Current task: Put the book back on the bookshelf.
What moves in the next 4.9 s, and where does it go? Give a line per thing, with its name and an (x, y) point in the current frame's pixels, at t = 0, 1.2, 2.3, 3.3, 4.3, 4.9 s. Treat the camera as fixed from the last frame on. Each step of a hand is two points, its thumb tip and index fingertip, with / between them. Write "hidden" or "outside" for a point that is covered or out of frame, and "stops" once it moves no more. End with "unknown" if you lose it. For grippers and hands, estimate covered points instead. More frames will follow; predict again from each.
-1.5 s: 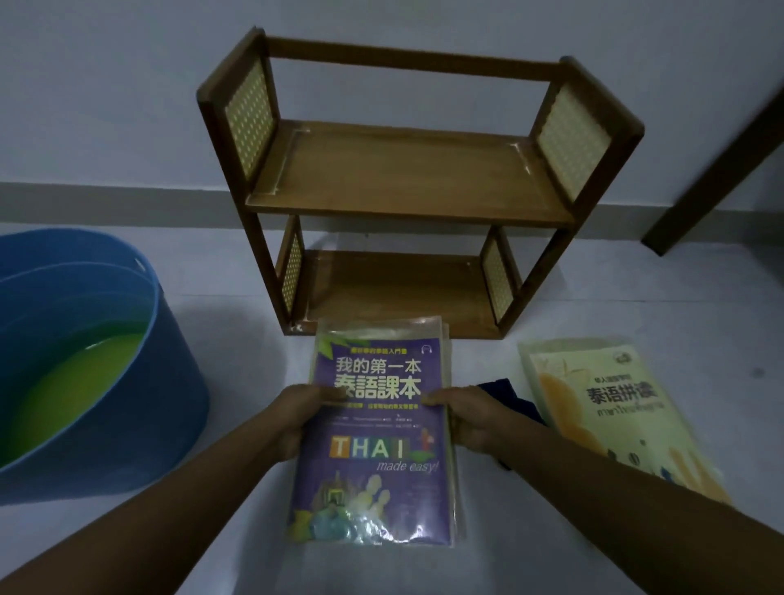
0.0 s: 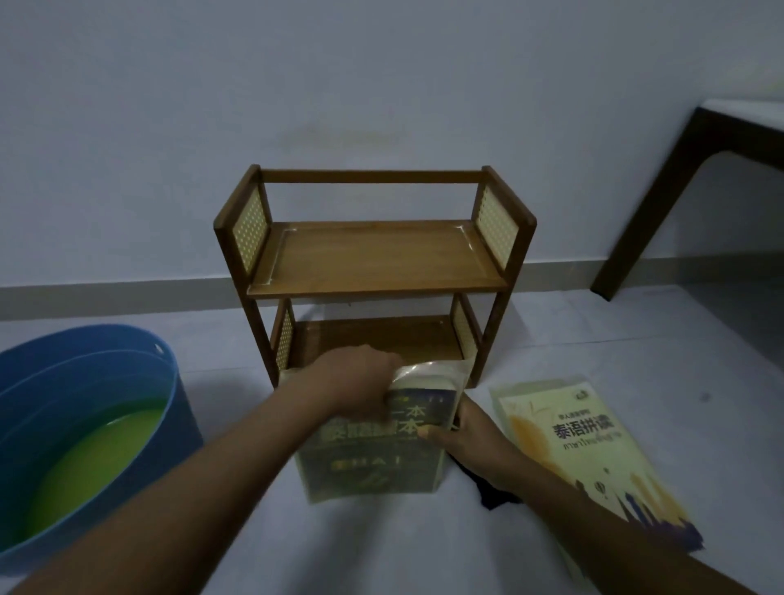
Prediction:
book stack with purple cover: (374, 432) (369, 462) (383, 249) (376, 246) stops
book stack with yellow cover: (597, 464) (597, 464) (597, 464) (597, 464) (597, 464) (587, 479)
left hand: (393, 410)/(400, 379) (303, 477)/(300, 443) (312, 238)/(301, 239) (313, 276)/(298, 256) (431, 355)/(383, 333) (545, 430)/(509, 423)
right hand: (417, 425)/(417, 397) (447, 477)/(447, 450) (466, 238)/(473, 217) (450, 273)/(454, 243) (545, 351)/(558, 327) (584, 429)/(610, 424)

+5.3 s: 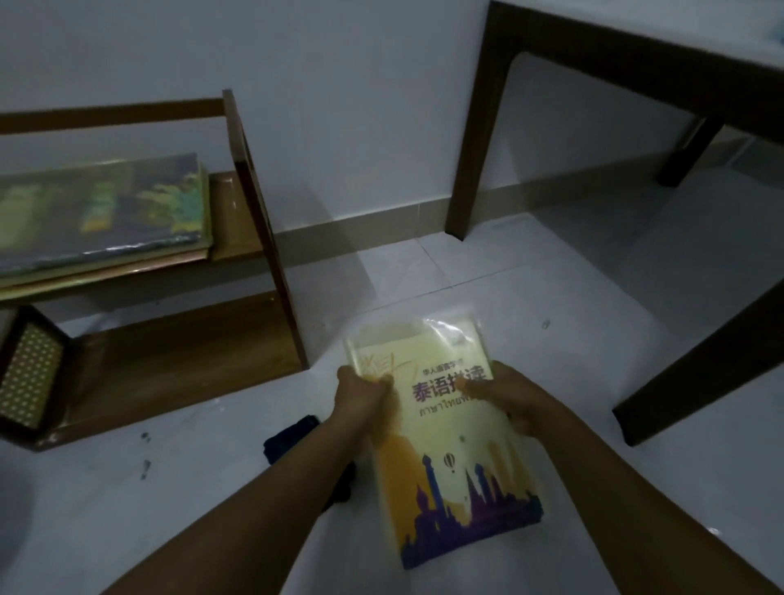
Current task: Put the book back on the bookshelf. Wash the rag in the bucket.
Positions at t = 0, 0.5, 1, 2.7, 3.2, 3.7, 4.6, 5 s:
book stack with yellow cover: (443, 439) (209, 393) outside (61, 550) (139, 385) (151, 363) (145, 359) (114, 363)
dark blue rag: (300, 451) (300, 451) (300, 451) (300, 451) (300, 451) (300, 451) (300, 451) (275, 473)
left hand: (385, 375)/(371, 375) (165, 322)/(142, 258) outside outside (57, 410)/(41, 404) (104, 400)/(84, 364) (78, 424)/(53, 394) (114, 459)/(105, 424)
right hand: (453, 385)/(450, 380) (317, 337)/(336, 287) (109, 479)/(129, 430) (216, 516)/(210, 482) (227, 376)/(239, 356) (223, 376)/(236, 337) (261, 397)/(286, 377) (247, 466)/(268, 445)

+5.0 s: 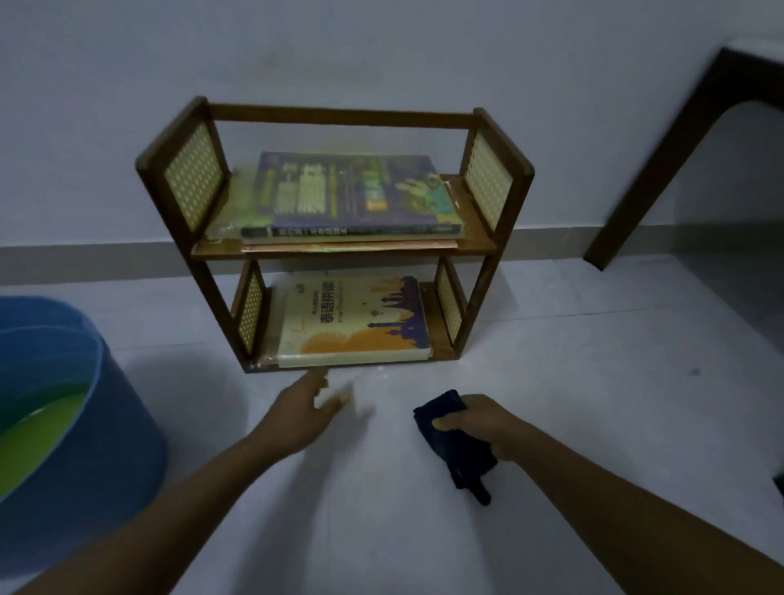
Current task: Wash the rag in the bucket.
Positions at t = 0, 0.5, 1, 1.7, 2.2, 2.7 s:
dark blue rag: (456, 442) (288, 366) (46, 481) outside (15, 526) (9, 531)
left hand: (348, 393)/(331, 364) (264, 308)/(266, 310) outside outside outside outside
right hand: (433, 429)/(439, 416) (294, 304)/(285, 312) outside outside outside outside

